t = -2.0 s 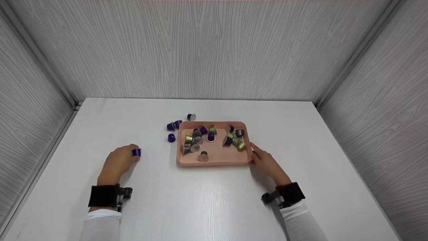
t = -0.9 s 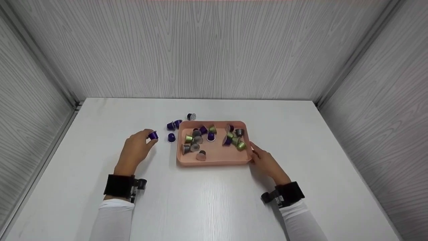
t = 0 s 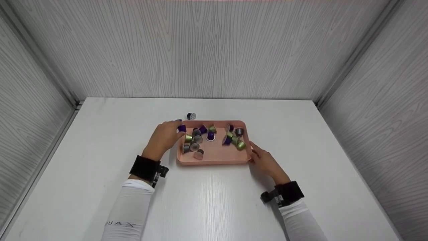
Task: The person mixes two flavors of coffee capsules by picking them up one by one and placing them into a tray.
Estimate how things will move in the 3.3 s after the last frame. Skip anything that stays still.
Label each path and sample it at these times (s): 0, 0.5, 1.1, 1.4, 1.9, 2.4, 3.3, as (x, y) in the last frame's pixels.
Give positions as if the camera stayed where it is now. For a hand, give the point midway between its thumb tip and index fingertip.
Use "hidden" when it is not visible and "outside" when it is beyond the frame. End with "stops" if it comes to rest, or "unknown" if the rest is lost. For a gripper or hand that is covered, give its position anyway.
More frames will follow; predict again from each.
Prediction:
purple coffee capsule: (182, 129) (198, 123) (212, 127) (217, 132) (220, 140) (219, 143) (218, 144)
left hand: (182, 126) (198, 122) (211, 126) (214, 132) (216, 138) (214, 139) (195, 124)

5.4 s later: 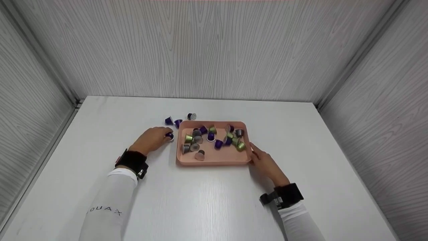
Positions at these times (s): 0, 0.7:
purple coffee capsule: (170, 137) (178, 127)
left hand: (169, 133) (177, 125)

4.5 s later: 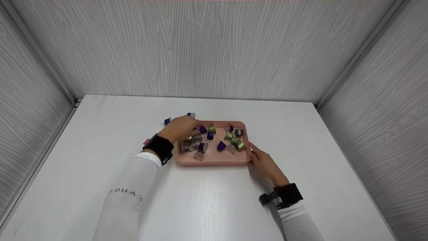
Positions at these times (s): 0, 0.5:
left hand: (198, 127) (187, 119)

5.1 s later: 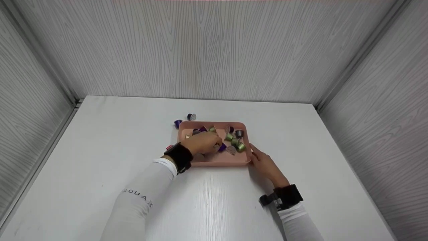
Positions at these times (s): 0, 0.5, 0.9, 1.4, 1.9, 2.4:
purple coffee capsule: (216, 147) (214, 153) (213, 153) (209, 155) stops
left hand: (212, 145) (212, 151) (211, 152) (211, 146) (208, 130) (199, 119)

